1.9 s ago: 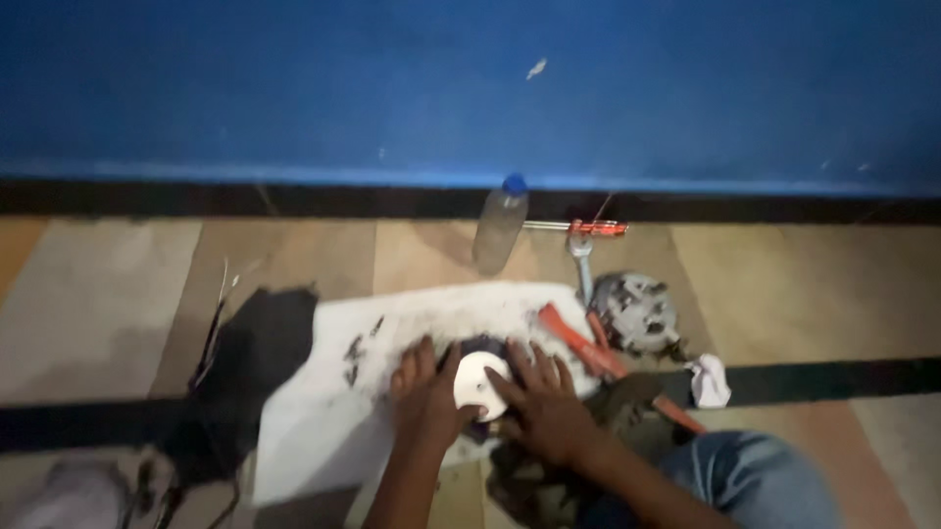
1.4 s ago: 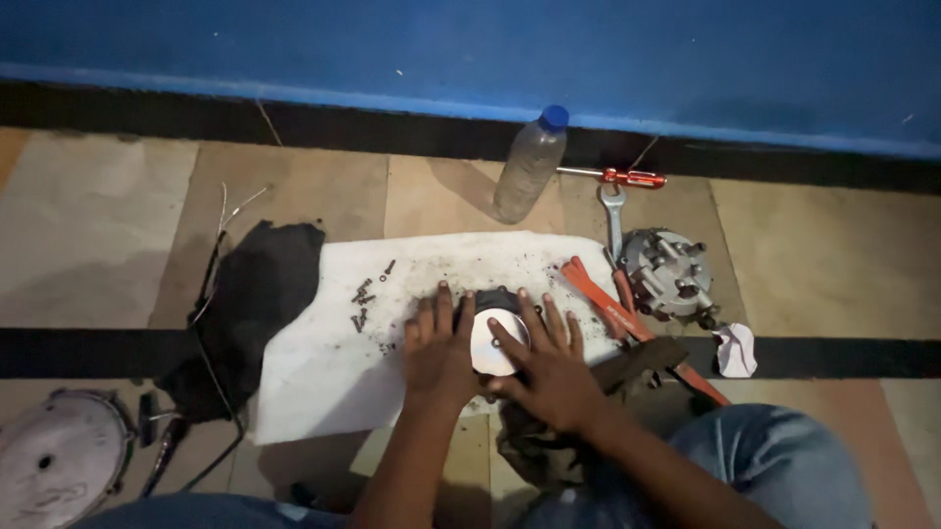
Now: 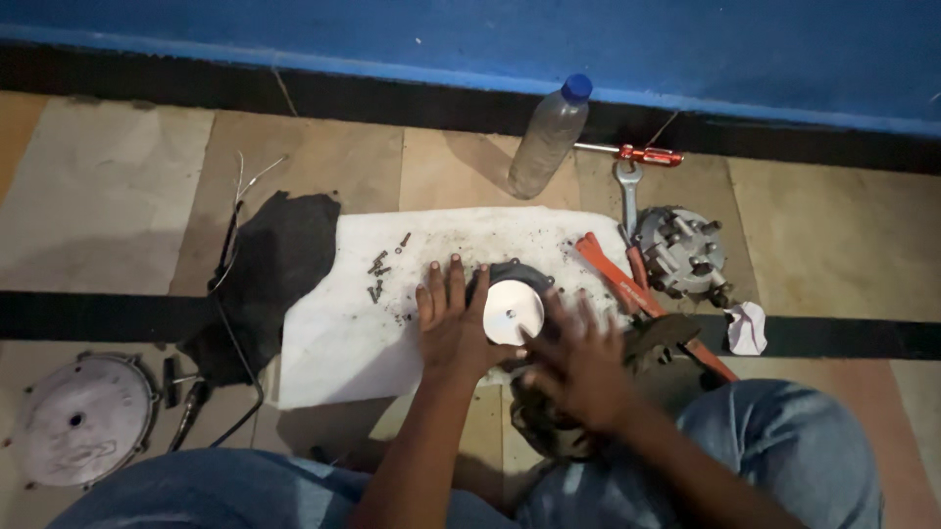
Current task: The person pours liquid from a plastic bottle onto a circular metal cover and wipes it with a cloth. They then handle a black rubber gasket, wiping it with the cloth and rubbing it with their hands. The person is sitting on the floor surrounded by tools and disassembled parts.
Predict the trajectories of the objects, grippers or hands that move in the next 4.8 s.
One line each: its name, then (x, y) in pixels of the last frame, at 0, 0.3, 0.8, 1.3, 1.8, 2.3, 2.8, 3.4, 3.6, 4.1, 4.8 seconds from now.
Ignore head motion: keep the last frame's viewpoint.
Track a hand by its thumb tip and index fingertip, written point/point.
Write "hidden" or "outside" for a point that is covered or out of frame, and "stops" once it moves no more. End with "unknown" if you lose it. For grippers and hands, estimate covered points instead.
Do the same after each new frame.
left hand: (514, 356)/(481, 265) (514, 337)/(485, 267) (483, 307)/(490, 270) (482, 307)/(491, 270) (478, 308)/(490, 269) (479, 306)/(490, 270) (483, 301)/(490, 268) (482, 301)/(488, 267) (484, 302)/(489, 268) (483, 315)/(511, 286) (499, 338)/(511, 281)
right hand: (527, 377)/(524, 329) (535, 364)/(532, 321) (514, 394)/(494, 333) (506, 374)/(491, 320) (499, 375)/(486, 321) (522, 379)/(515, 321) (511, 393)/(507, 326) (522, 374)/(525, 318) (516, 389)/(511, 324) (523, 374)/(520, 320) (545, 358)/(541, 305)

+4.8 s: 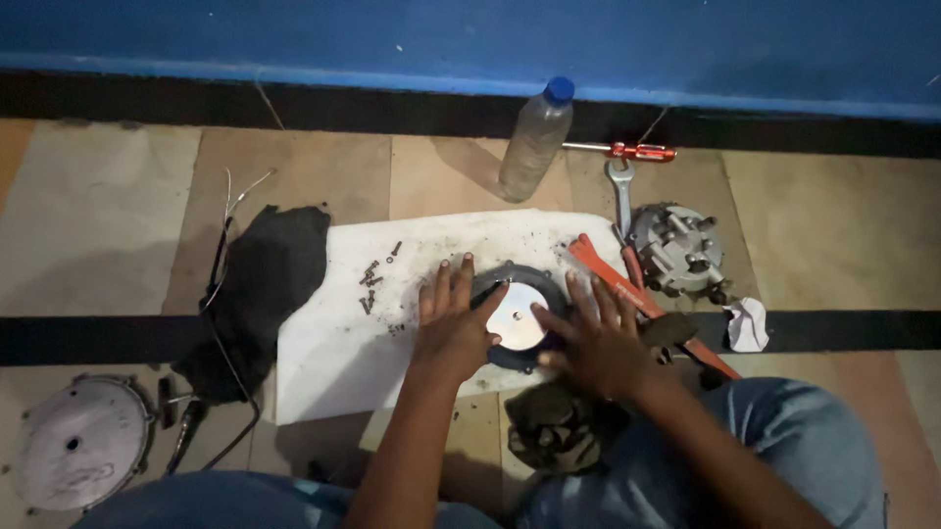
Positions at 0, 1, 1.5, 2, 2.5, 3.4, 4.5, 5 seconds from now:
right hand: (543, 360)/(537, 306) (528, 361)/(537, 302) (522, 372)/(531, 316) (528, 372)/(528, 316) (528, 379)/(534, 322) (503, 386)/(489, 322) (521, 380)/(521, 312) (520, 365)/(528, 306)

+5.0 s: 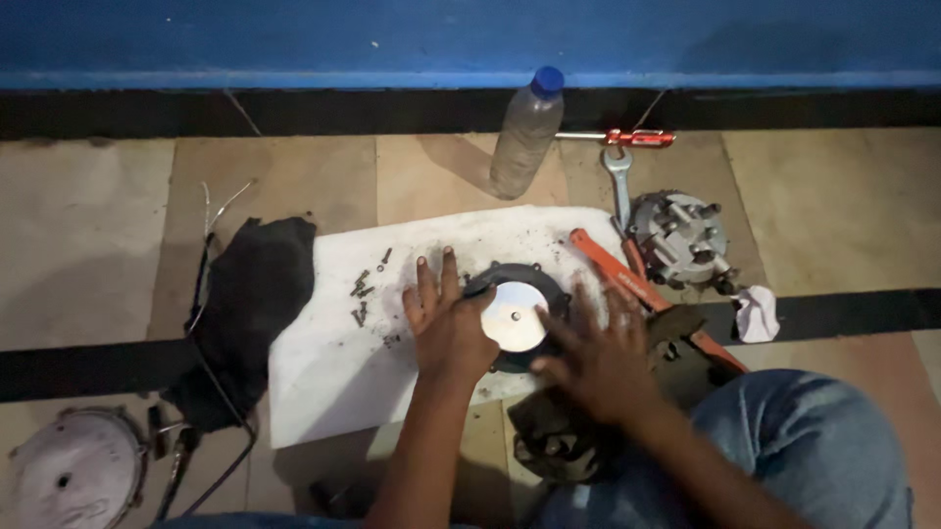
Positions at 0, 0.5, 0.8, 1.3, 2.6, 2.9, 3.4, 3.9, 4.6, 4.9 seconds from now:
black rubber gasket with shiny metal center disc: (515, 316) (515, 317) (513, 314) (511, 315) (520, 300) (521, 301) (508, 323) (507, 318) (514, 304) (512, 291)
left hand: (483, 337)/(498, 293) (492, 336)/(499, 292) (484, 332)/(496, 290) (486, 332)/(495, 287) (497, 333)/(493, 325) (502, 335)/(498, 286) (499, 344)/(493, 295) (502, 356)/(491, 284) (498, 342)/(483, 288) (486, 325)/(482, 314)
right hand: (522, 375)/(527, 312) (525, 387)/(518, 323) (522, 381)/(527, 327) (520, 379)/(520, 317) (534, 332)/(543, 280) (528, 346)/(535, 289) (518, 371)/(511, 311) (526, 380)/(516, 316) (530, 351)/(534, 304) (516, 357)/(511, 304)

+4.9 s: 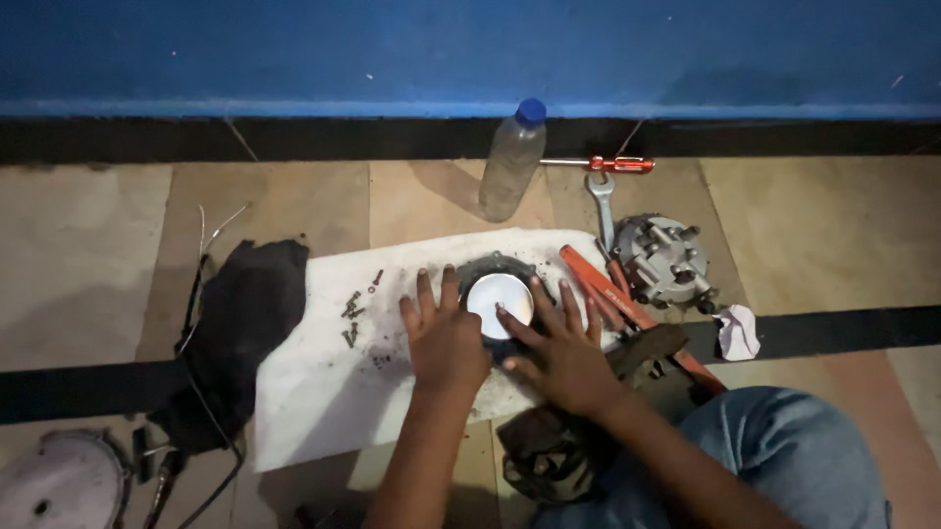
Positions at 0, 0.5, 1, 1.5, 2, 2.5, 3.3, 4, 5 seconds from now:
black rubber gasket with shiny metal center disc: (498, 306) (496, 303) (491, 304) (481, 306) (478, 305) (478, 310) (480, 327) (483, 322) (495, 330)
left hand: (473, 339)/(469, 328) (467, 325)/(468, 309) (480, 338)/(485, 335) (485, 339)/(484, 333) (482, 334)/(485, 330) (477, 344)/(477, 341) (457, 330)/(444, 327) (448, 326)/(433, 281) (456, 329)/(433, 307)
right hand: (502, 371)/(497, 318) (516, 358)/(525, 300) (515, 362)/(516, 310) (500, 374)/(515, 315) (504, 376)/(498, 316) (506, 369)/(502, 316) (507, 366)/(508, 314) (505, 369)/(506, 318) (504, 388)/(508, 323)

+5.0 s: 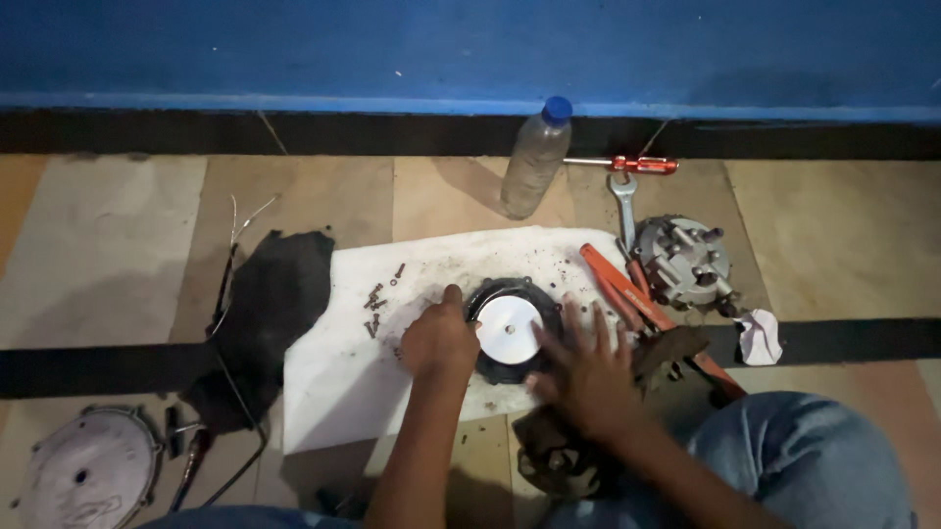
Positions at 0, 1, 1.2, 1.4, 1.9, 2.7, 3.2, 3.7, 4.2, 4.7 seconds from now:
left hand: (471, 328)/(449, 305) (473, 328)/(450, 308) (474, 327)/(451, 310) (475, 328)/(450, 311) (497, 351)/(470, 339) (476, 325)/(476, 295) (474, 323)/(464, 301) stops
right hand: (519, 387)/(523, 322) (514, 381)/(514, 323) (517, 391)/(510, 328) (508, 400)/(500, 336) (515, 365)/(519, 309) (512, 393)/(511, 328) (513, 391)/(510, 323) (519, 364)/(529, 313) (518, 374)/(523, 315) (519, 382)/(518, 328)

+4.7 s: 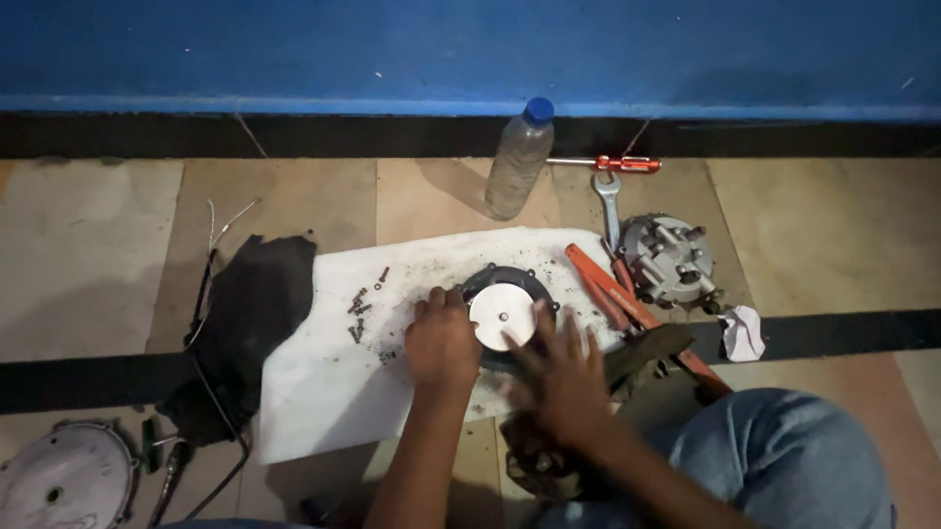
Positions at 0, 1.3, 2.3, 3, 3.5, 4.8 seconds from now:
black rubber gasket with shiny metal center disc: (503, 316) (510, 320) (514, 345) stops
left hand: (471, 324)/(458, 304) (480, 329)/(457, 309) (477, 346)/(464, 329) (489, 349)/(463, 323) (484, 350)/(459, 320) (483, 340)/(457, 313)
right hand: (512, 384)/(511, 330) (517, 360)/(525, 309) (525, 371)/(532, 325) (512, 352)/(522, 315) (501, 371)/(504, 326) (505, 423)/(497, 356)

